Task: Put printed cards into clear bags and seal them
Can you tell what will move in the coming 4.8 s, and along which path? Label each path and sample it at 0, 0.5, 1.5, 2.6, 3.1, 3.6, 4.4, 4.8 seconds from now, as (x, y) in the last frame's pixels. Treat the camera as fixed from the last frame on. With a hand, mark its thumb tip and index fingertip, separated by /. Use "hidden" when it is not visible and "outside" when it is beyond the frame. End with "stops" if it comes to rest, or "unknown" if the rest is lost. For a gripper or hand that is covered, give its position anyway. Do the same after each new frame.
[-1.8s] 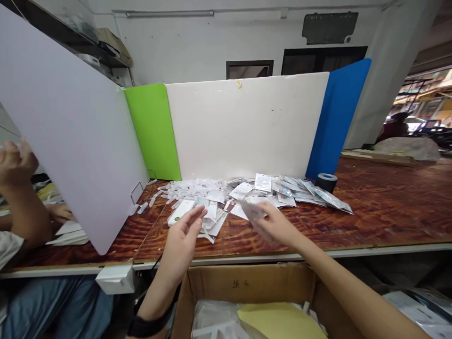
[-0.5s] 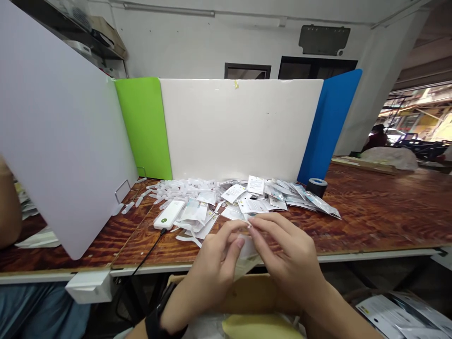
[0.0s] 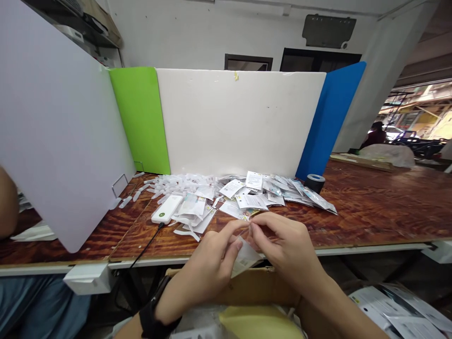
printed card in clear bag: (246, 254) (220, 246) (238, 274) (229, 250) (236, 182) stops
white adhesive backing strip: (249, 227) (228, 263) hidden hidden hidden hidden hidden hidden
left hand: (245, 241)/(253, 223) (221, 211)/(220, 216) (214, 238)/(214, 246) (201, 229)/(201, 206) (223, 233)/(228, 223) (222, 235)/(224, 223) (237, 206)/(240, 210) (242, 221)/(250, 212)
right hand: (253, 223)/(248, 233) (246, 276)/(239, 291) (264, 240)/(252, 248) (247, 215)/(238, 211) (228, 221)/(228, 213) (227, 209)/(228, 204) (248, 237)/(243, 217) (264, 223)/(256, 211)

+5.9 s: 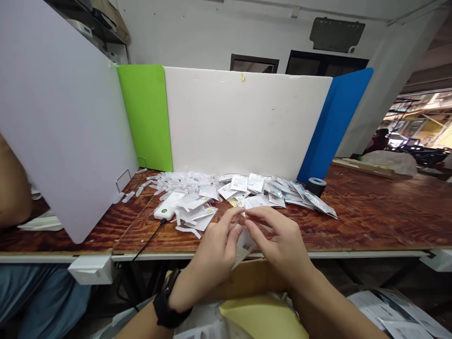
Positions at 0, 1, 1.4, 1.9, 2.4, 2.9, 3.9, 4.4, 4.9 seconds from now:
printed card in clear bag: (244, 245) (217, 243) (212, 244) (224, 261) (226, 260) (235, 247) (235, 186) hidden hidden
printed card in clear bag: hidden hidden hidden hidden hidden (192, 203) (172, 203) (208, 195) (247, 235)
left hand: (239, 225)/(246, 211) (220, 202)/(219, 210) (221, 205)/(222, 207) (224, 221)/(224, 201) (215, 235)/(216, 246) (225, 230)/(229, 218) (185, 213)/(184, 198) (198, 187)/(202, 192) (231, 206)/(239, 202)

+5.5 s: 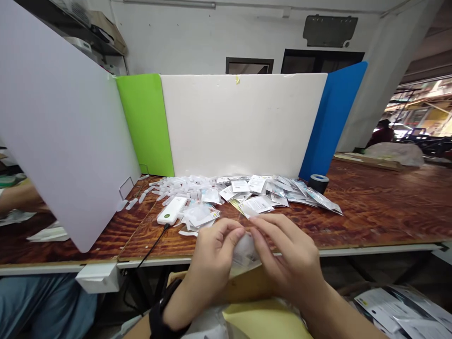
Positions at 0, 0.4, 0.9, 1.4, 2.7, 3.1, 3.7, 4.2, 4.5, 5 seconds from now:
printed card in clear bag: (244, 252) (252, 262) (250, 273) (226, 239) (248, 266) (248, 260) (261, 168) stops
printed card in clear bag: (210, 196) (210, 196) (210, 196) (210, 196) (210, 196) (210, 196) (210, 196) (216, 187) (220, 182) (236, 230)
left hand: (243, 226)/(248, 234) (250, 239)/(258, 229) (253, 245)/(259, 233) (219, 206)/(215, 213) (231, 238)/(225, 233) (231, 236)/(230, 227) (201, 206)/(199, 196) unknown
right hand: (259, 230)/(252, 222) (257, 228)/(248, 233) (260, 231)/(258, 242) (250, 287)/(247, 298) (260, 233)/(256, 227) (248, 232)/(257, 230) (242, 220)/(244, 204) (238, 225)/(235, 213) (245, 223)/(246, 203) (253, 222)/(247, 203)

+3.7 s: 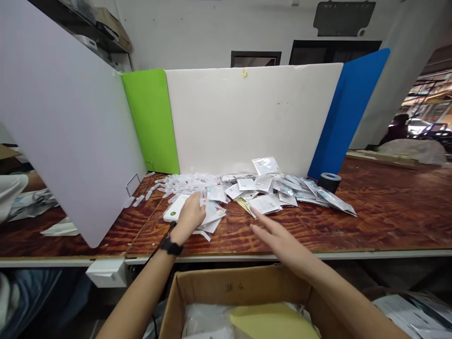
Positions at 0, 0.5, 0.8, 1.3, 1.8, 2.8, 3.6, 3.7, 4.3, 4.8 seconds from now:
printed card in clear bag: (216, 193) (223, 185) (227, 180) (251, 233) (241, 237) (242, 233) (250, 253) (248, 259) (249, 273) (314, 284)
right hand: (252, 219)/(253, 202) (247, 224)/(243, 212) (255, 222)/(254, 201) (265, 223)/(258, 202) (274, 219)/(268, 202) (289, 248)/(280, 253) (269, 216)/(267, 228) (268, 218)/(263, 226) (271, 234)/(265, 228) (308, 234)/(307, 240)

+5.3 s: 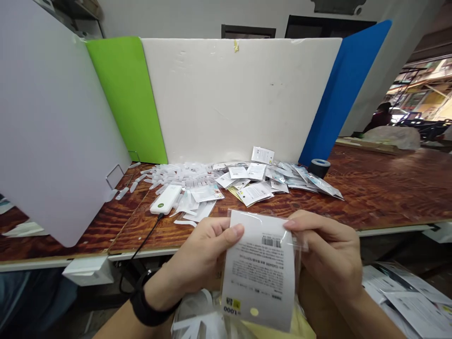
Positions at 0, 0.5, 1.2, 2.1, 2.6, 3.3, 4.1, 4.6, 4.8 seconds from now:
printed card in clear bag: (260, 269) (257, 285) (248, 276) (238, 285) (240, 287) (235, 291) (239, 299) (239, 296) (247, 284)
left hand: (247, 225)/(263, 236) (237, 230)/(245, 259) (233, 224)/(237, 254) (250, 250)/(241, 232) (254, 266)/(248, 250) (255, 265)/(247, 254) (262, 260)/(258, 270) (260, 265)/(259, 272) (257, 267)/(265, 268)
right hand: (293, 228)/(289, 229) (287, 232)/(288, 236) (281, 238)/(271, 231) (268, 249)/(258, 249) (269, 227)/(267, 237) (249, 249)/(243, 253) (254, 237)/(252, 244) (254, 230)/(255, 238) (257, 220)/(261, 228)

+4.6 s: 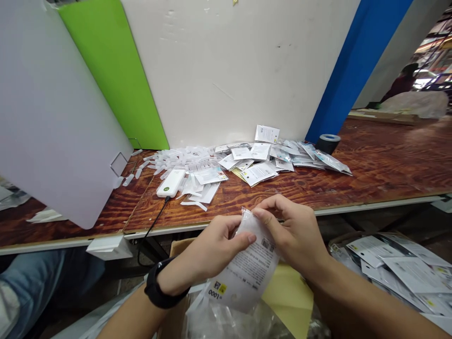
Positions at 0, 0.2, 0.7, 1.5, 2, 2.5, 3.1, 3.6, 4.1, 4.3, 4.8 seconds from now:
printed card in clear bag: (245, 264) (253, 253) (243, 235) (246, 242) (265, 245) (239, 252) (247, 275) (249, 276) (252, 276) (248, 267) (244, 260)
left hand: (265, 236)/(263, 243) (262, 239)/(270, 239) (242, 213)/(250, 210) (237, 210)/(247, 212) (213, 200)/(216, 207) (221, 213)/(226, 216) (215, 230)/(220, 232) (209, 231)/(222, 238) (210, 228)/(221, 232) (217, 230)/(223, 233) (227, 222)/(223, 217)
right hand: (259, 205)/(260, 213) (261, 195)/(265, 203) (279, 205)/(272, 198) (268, 207)/(261, 206) (278, 204)/(280, 211) (257, 215)/(257, 221) (271, 228)/(262, 226) (273, 226)/(266, 230) (270, 218)/(264, 220) (269, 217)/(265, 220) (257, 214)/(254, 209)

